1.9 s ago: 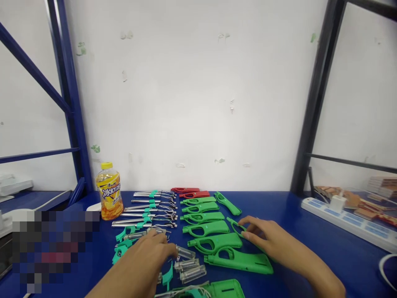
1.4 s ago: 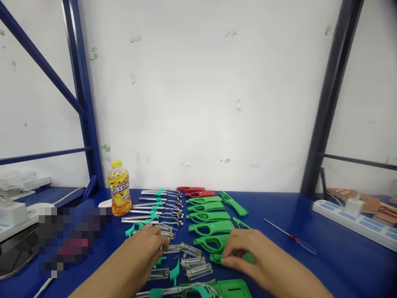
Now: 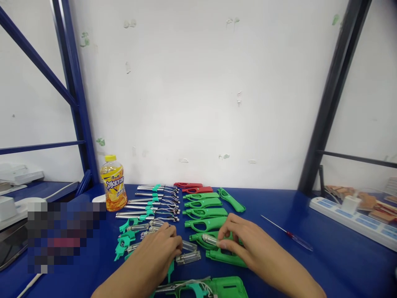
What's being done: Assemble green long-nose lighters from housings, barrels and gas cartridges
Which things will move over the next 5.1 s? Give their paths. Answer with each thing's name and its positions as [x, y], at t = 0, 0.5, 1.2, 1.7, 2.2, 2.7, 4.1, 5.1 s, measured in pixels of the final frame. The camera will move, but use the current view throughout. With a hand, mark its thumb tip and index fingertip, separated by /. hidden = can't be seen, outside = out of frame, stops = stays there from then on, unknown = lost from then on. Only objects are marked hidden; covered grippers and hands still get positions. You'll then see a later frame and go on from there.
clear gas cartridge: [211, 240] [211, 242] [211, 242] [211, 244] [210, 243] [210, 239] [202, 241] [208, 267]
left hand: [175, 245]/[179, 257] [172, 245]/[180, 257] [174, 244]/[179, 255] [175, 245]/[176, 254] [180, 233]/[188, 235] [186, 227]/[187, 237] [190, 225]/[196, 231] [172, 231]/[186, 237]
right hand: [220, 240]/[220, 246] [219, 241]/[221, 248] [219, 241]/[220, 248] [218, 242]/[221, 248] [217, 243]/[209, 240] [214, 244]/[212, 245] [204, 255]/[196, 247] [205, 254]/[201, 252]

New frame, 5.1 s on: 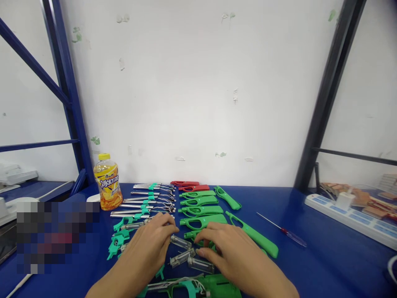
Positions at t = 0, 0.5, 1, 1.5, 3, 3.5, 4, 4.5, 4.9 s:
clear gas cartridge: [181, 243] [181, 243] [190, 241] [195, 232] [191, 242] [197, 258] [200, 267] [217, 244] [218, 250]
left hand: [166, 229]/[180, 235] [170, 237]/[178, 241] [170, 231]/[186, 228] [171, 229]/[187, 228] [170, 237]/[172, 258] [173, 270]/[167, 281] [175, 283]/[167, 290] [186, 249]/[191, 253] [195, 271]/[198, 280]
right hand: [198, 252]/[195, 249] [194, 247]/[191, 243] [196, 237]/[192, 244] [197, 241]/[194, 241] [198, 250]/[200, 260] [210, 268]/[209, 274] [220, 279]/[216, 283] [216, 256]/[217, 259] [221, 259]/[215, 265]

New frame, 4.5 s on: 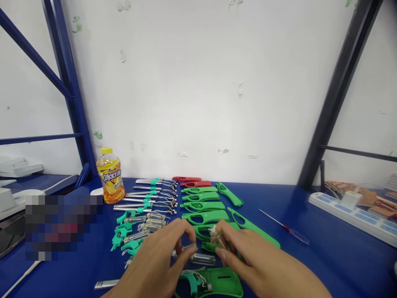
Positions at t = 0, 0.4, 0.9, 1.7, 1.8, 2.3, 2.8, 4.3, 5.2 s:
clear gas cartridge: [218, 239] [219, 245] [216, 259] [215, 255] [215, 255] [215, 255] [214, 257] stops
left hand: [188, 243]/[193, 247] [196, 265]/[199, 273] [191, 258]/[197, 265] [192, 255]/[198, 264] [192, 254]/[199, 264] [192, 254]/[199, 264] [188, 258]/[198, 265] [185, 263]/[197, 269] [188, 258]/[195, 267]
right hand: [218, 251]/[219, 254] [222, 254]/[217, 259] [224, 269]/[214, 260] [224, 262]/[211, 256] [224, 261]/[211, 256] [223, 263]/[212, 257] [220, 266]/[213, 260] [221, 277]/[213, 266] [220, 271]/[216, 264]

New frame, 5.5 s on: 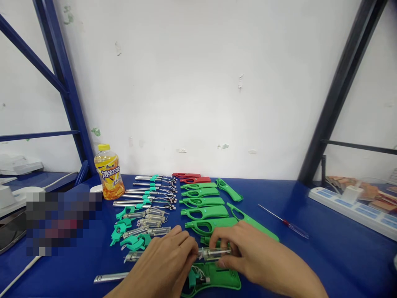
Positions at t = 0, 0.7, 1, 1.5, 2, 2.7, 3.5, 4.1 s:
clear gas cartridge: [215, 252] [214, 253] [213, 254] [213, 254] [213, 253] [215, 254] [215, 256] [215, 262]
left hand: [186, 254]/[194, 263] [187, 255]/[193, 262] [186, 257]/[193, 264] [186, 256]/[193, 263] [186, 256]/[194, 261] [184, 260]/[195, 261] [186, 265]/[197, 268] [173, 272]/[187, 271]

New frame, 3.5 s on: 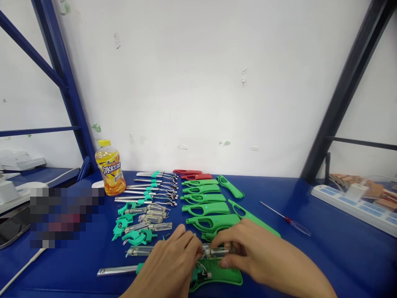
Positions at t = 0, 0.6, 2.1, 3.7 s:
clear gas cartridge: [216, 252] [216, 258] [217, 262] [215, 266]
left hand: [187, 260]/[198, 263] [174, 266]/[188, 266] [171, 268]/[183, 270] [182, 294]/[202, 271]
right hand: [220, 266]/[213, 260] [219, 263]/[217, 259] [225, 270]/[226, 265] [231, 270]/[221, 273]

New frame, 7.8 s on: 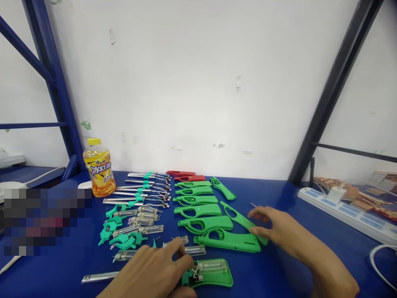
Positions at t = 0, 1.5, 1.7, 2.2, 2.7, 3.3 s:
green lighter housing half: [244, 223] [214, 261] [209, 268] [201, 274] stops
open green lighter body with metal barrel: [198, 274] [191, 285] [191, 285] [195, 283] stops
left hand: [180, 283]/[190, 267] [153, 250]/[182, 251] [153, 257]/[175, 261] [150, 271]/[163, 279] stops
right hand: [252, 229]/[247, 220] [236, 285]/[222, 255] [228, 289]/[218, 266] [223, 294]/[210, 267] [221, 294]/[208, 264] [221, 296]/[209, 268]

